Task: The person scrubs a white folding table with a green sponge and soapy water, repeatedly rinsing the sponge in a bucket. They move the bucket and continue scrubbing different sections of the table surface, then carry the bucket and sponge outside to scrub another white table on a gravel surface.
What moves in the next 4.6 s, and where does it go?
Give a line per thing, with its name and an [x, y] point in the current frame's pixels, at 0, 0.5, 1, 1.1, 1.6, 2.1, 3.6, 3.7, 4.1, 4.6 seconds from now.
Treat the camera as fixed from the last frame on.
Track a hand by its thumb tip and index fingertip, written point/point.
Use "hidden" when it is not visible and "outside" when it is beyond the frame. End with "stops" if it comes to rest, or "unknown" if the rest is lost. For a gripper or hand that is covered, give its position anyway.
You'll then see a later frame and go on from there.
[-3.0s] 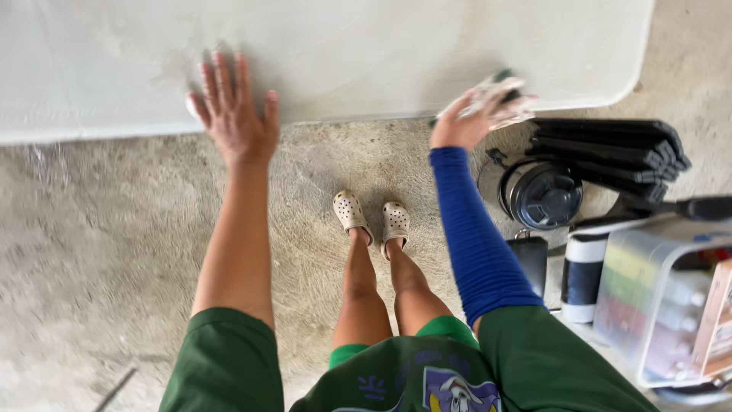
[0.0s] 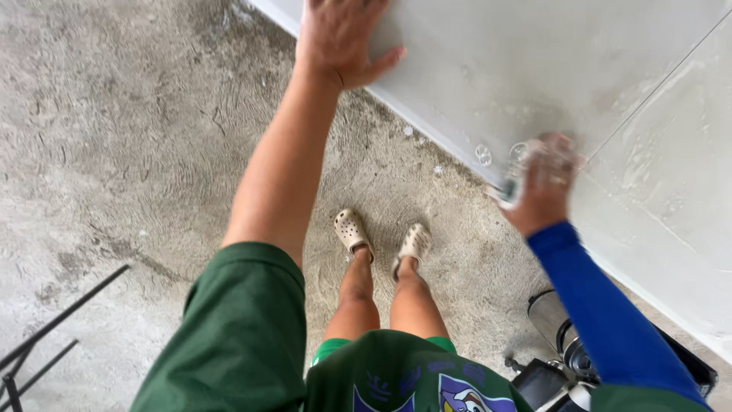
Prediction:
green scouring sponge: [524, 175] [449, 136] [506, 170] [456, 136] [329, 38] outside outside outside outside outside
left hand: [398, 53]/outside [376, 16]/outside outside outside outside outside unknown
right hand: [501, 179]/[534, 147] [427, 138]/[436, 111] [477, 196]/[510, 142] [428, 161]/[457, 102] [334, 50]/outside outside outside outside outside outside

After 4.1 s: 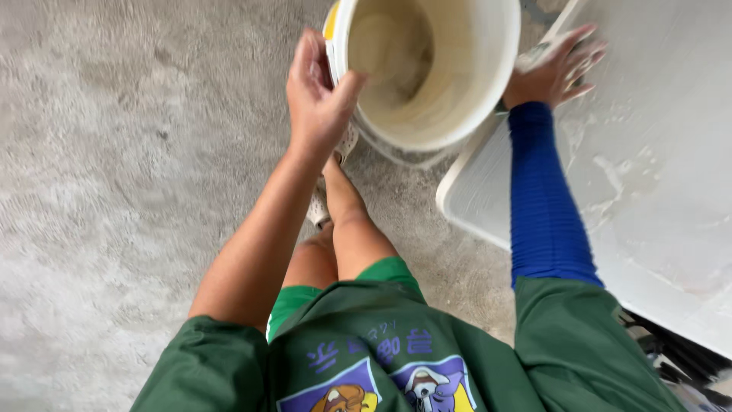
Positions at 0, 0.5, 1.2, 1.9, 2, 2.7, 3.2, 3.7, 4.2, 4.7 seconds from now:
green scouring sponge: [542, 66] [490, 148] [570, 51] outside outside outside outside outside outside [673, 4]
white plastic bucket with yellow label: [421, 59] [420, 14] outside outside outside outside outside outside outside outside
left hand: [357, 68]/[341, 50] [362, 18]/outside outside outside outside outside outside outside outside outside
right hand: [501, 38]/[605, 18] [465, 136]/[525, 106] [546, 39]/[616, 13] outside outside outside outside outside outside outside/[674, 35]

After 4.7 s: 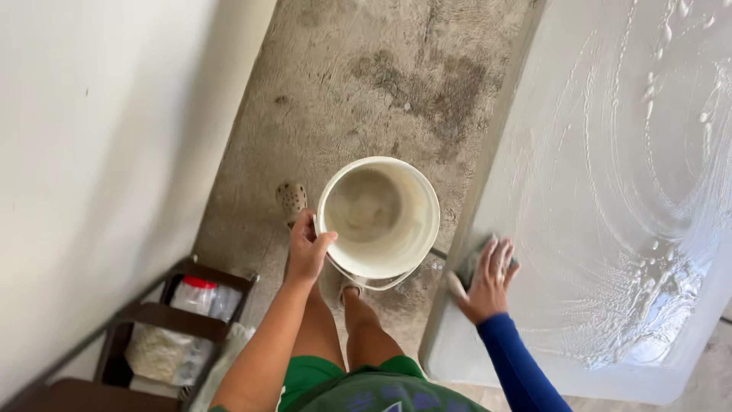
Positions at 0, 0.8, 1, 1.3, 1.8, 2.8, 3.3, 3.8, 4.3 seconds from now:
green scouring sponge: [485, 263] outside [550, 60] [513, 162] hidden hidden outside outside outside
white plastic bucket with yellow label: [377, 217] [387, 36] [405, 11] [410, 10] outside outside outside outside outside
left hand: [331, 234]/[325, 221] [337, 37]/[331, 20] [350, 14]/outside [353, 6]/outside outside outside outside outside outside
right hand: [448, 275]/[499, 241] [534, 17]/outside unknown

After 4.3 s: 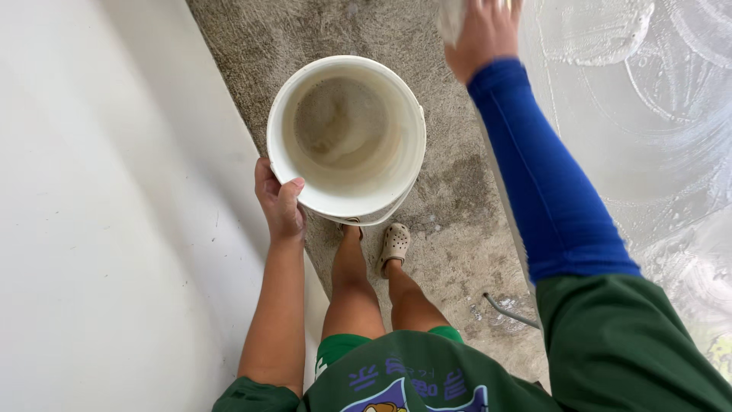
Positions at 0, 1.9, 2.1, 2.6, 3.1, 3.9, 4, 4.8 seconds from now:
green scouring sponge: [467, 16] outside outside outside outside [549, 190] [567, 256] [579, 264]
white plastic bucket with yellow label: [345, 137] [307, 49] [304, 40] outside outside outside outside [725, 14]
left hand: [296, 177]/[284, 162] [250, 102]/[235, 89] [245, 87]/[231, 77] outside outside outside outside [519, 3]/outside
right hand: [453, 35]/outside outside [438, 22]/outside outside outside [525, 172]/[569, 167] [558, 229]/[591, 236] [585, 239]/[608, 267]

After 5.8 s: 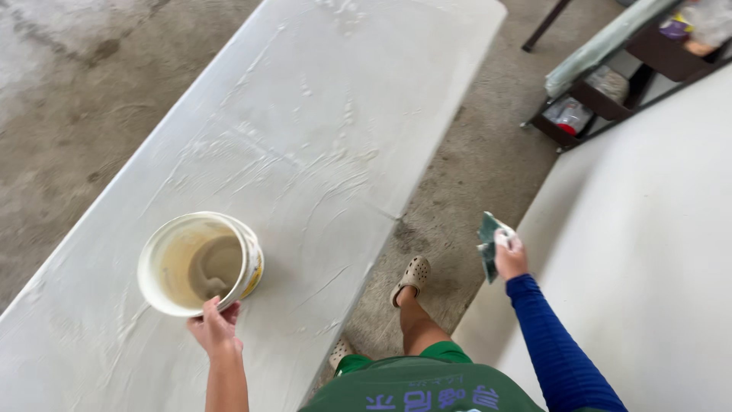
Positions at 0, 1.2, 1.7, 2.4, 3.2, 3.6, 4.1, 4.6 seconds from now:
green scouring sponge: [492, 246] [647, 10] outside outside outside outside outside outside
white plastic bucket with yellow label: [200, 264] outside outside outside outside outside outside outside
left hand: [215, 295]/[206, 301] [460, 1]/[449, 3] outside outside outside outside outside outside
right hand: [498, 229]/[495, 225] outside outside outside outside outside outside outside

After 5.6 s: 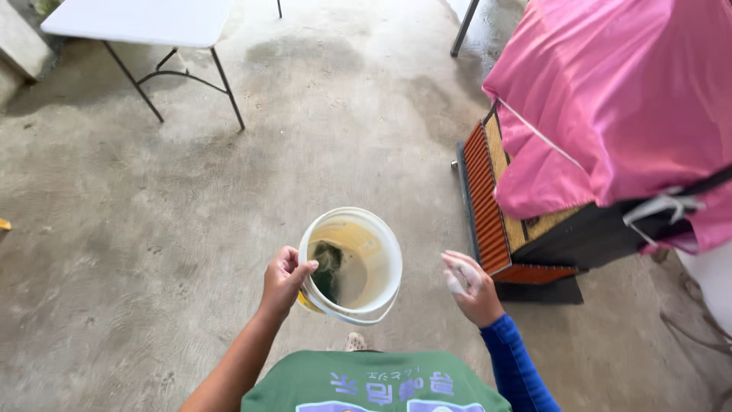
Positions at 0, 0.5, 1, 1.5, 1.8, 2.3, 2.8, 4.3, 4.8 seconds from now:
green scouring sponge: [326, 269] [315, 117] [351, 28] outside outside outside outside outside outside
white plastic bucket with yellow label: [349, 263] [331, 108] [366, 27] outside outside outside outside outside outside
left hand: [312, 262]/[303, 262] [305, 118]/[299, 123] [347, 22]/[341, 26] outside outside outside outside outside outside
right hand: [448, 275]/[445, 259] [364, 105]/[359, 90] [409, 28]/[409, 20] outside outside outside outside outside outside

